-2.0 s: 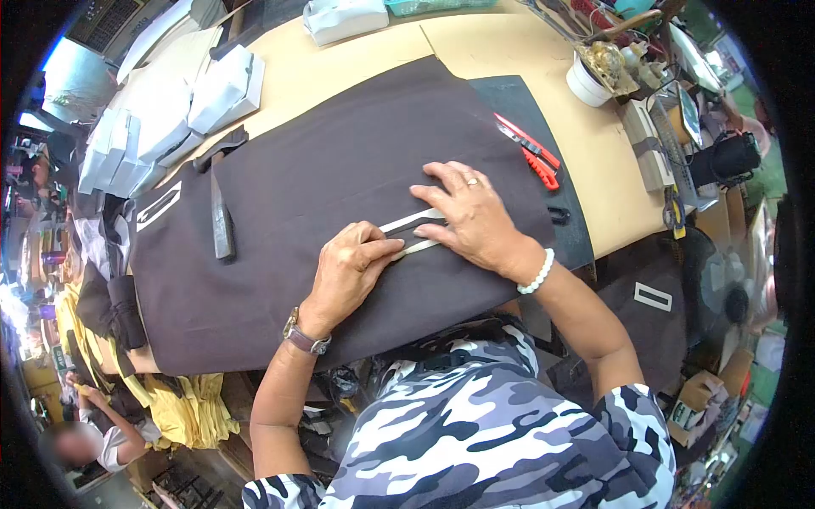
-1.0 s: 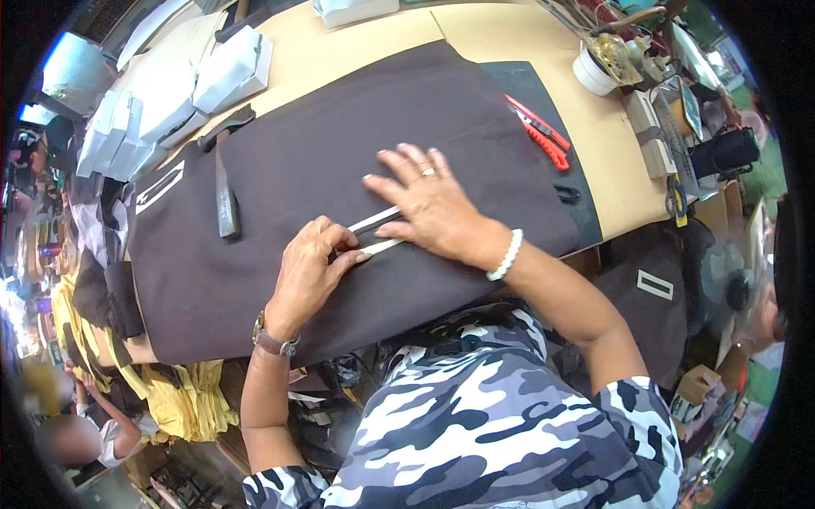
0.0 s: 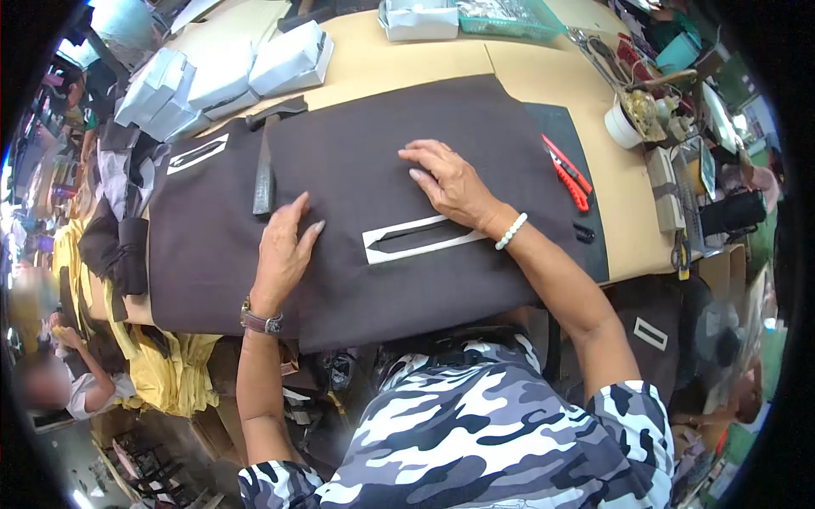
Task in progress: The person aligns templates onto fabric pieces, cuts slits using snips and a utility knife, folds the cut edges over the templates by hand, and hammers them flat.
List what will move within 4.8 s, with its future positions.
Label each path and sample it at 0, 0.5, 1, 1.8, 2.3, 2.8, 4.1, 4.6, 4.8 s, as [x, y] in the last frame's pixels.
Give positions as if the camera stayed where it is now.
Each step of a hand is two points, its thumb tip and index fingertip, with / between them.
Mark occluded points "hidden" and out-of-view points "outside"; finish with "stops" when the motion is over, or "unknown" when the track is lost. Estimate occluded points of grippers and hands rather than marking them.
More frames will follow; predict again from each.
dark brown fabric piece with white template: [414, 210] [363, 197] [290, 218] [225, 317] [241, 246] [246, 227] [243, 232] [223, 238] [223, 238]
hammer with dark handle: [266, 158] [266, 158] [266, 158] [266, 158] hidden hidden hidden [284, 127] [295, 146]
left hand: [323, 229]/[311, 199] [159, 159]/[157, 145] [141, 389]/[133, 383] [88, 270]/[87, 266] [141, 172]/[122, 175] [160, 159]/[134, 169] [224, 143]/[203, 142] [233, 135]/[215, 135] [233, 139]/[216, 137]
right hand: [410, 179]/[402, 154] [434, 125]/[418, 116] [326, 359]/[322, 343] [237, 208]/[230, 187] [290, 122]/[284, 121] [275, 129]/[264, 123] [288, 134]/[293, 99] [262, 142]/[283, 93] [271, 136]/[288, 85]

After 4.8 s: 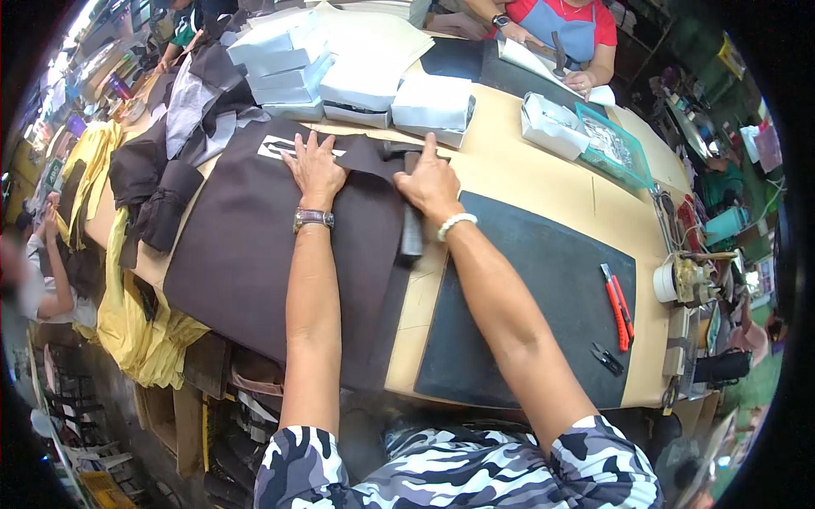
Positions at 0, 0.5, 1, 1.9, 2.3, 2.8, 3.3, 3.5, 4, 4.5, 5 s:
dark brown fabric piece with white template: [622, 473] [622, 473] [622, 473] [622, 473] [622, 473] [609, 480] [641, 479] [668, 474] [560, 406] [458, 385] [425, 379]
hammer with dark handle: [413, 197] [374, 199] [407, 192] stops
left hand: [350, 153]/[330, 138] [356, 153]/[331, 139] [354, 151]/[329, 137] [527, 323]/[533, 271] [528, 364]/[534, 324] [527, 363]/[535, 325] [545, 386]/[565, 346] [580, 479]/[613, 409] [591, 373]/[587, 354] [474, 306]/[453, 268] [386, 355]/[387, 330]
right hand: [401, 177]/[438, 136] [373, 164]/[390, 141] [393, 285]/[408, 245] [621, 442]/[629, 446] [608, 448]/[618, 447] [623, 440]/[630, 449] [646, 490]/[652, 487] [668, 464]/[683, 453] [653, 417]/[665, 401] [633, 460]/[614, 400] [593, 394]/[605, 366]

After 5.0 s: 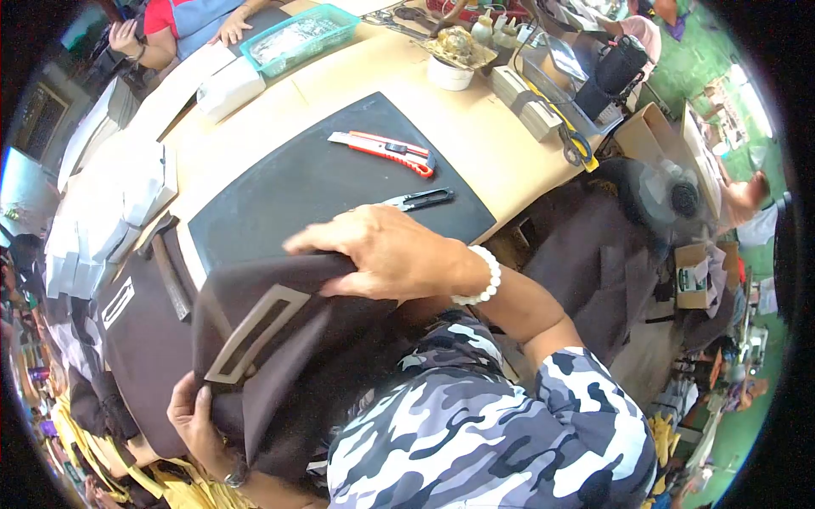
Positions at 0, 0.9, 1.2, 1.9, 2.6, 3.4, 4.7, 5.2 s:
dark brown fabric piece with white template: [312, 356] [275, 320] [274, 311] [296, 305] stops
black thread snips: [418, 201] [418, 201] [418, 201] [456, 192] [414, 226] stops
red utility knife: [385, 151] [385, 151] [385, 151] [385, 151] [375, 143] [304, 220] [273, 205] [295, 216]
left hand: [196, 388]/[188, 372] [136, 201]/[135, 182] [268, 237]/[233, 199] [411, 311]/[385, 258] [307, 241]/[259, 203] [296, 237]/[241, 209] unknown
right hand: [323, 289]/[306, 253] [314, 267]/[307, 206] [331, 254]/[328, 195] [464, 199]/[458, 183] [393, 155]/[402, 135] [319, 231]/[283, 207] [271, 207]/[257, 204] [305, 220]/[279, 211]

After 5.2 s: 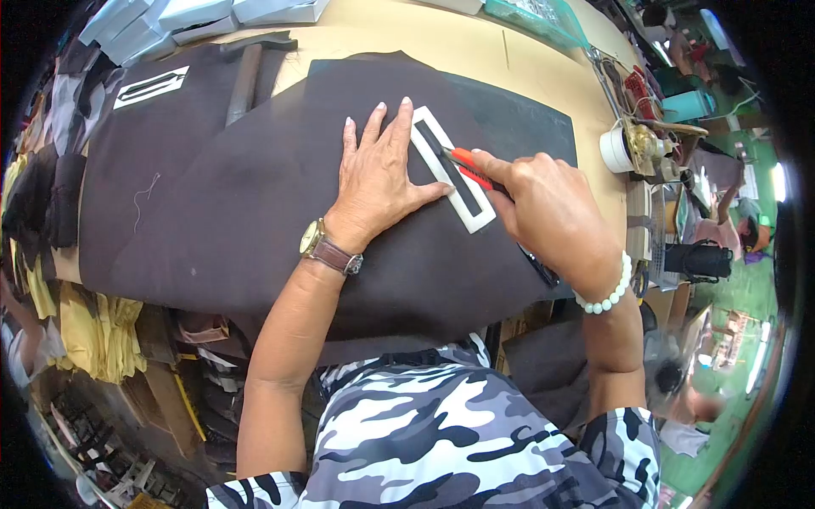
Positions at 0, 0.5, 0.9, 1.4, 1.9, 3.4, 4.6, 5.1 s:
dark brown fabric piece with white template: [325, 204] [325, 204] [325, 204] [342, 220] [344, 251] [368, 264] [382, 253] [390, 256]
black thread snips: [540, 267] [540, 267] [540, 267] [540, 267] [539, 213] [484, 222] [475, 227] [487, 226]
red utility knife: [476, 169] [503, 216] [543, 218] [556, 151] stops
left hand: [447, 191]/[405, 104] [446, 192]/[407, 106] [428, 143]/[372, 68] [314, 97]/[302, 98] [389, 142]/[389, 144] [456, 183]/[456, 173] [452, 202]/[450, 186] [474, 199]/[469, 184]
right hand: [500, 190]/[476, 154] [534, 248]/[511, 206] [549, 235]/[548, 201] [559, 195]/[574, 185] [539, 214]/[533, 199] [484, 202]/[485, 202] [488, 219]/[487, 218] [498, 223]/[503, 221]

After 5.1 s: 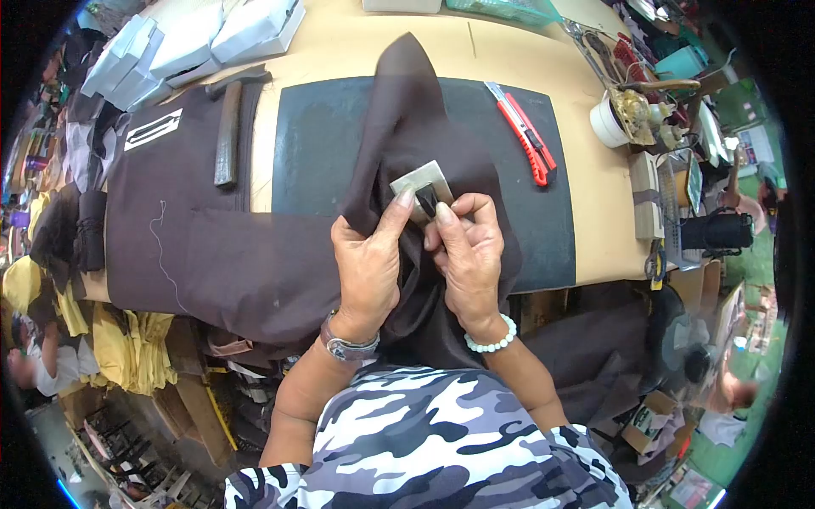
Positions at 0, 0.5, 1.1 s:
black thread snips: [434, 216] [546, 221] hidden
left hand: [405, 191]/[402, 177] [410, 170]/[413, 160] [424, 182]/[426, 163]
right hand: [444, 211]/[455, 209] [520, 205]/[527, 183] [448, 175]/[454, 163]

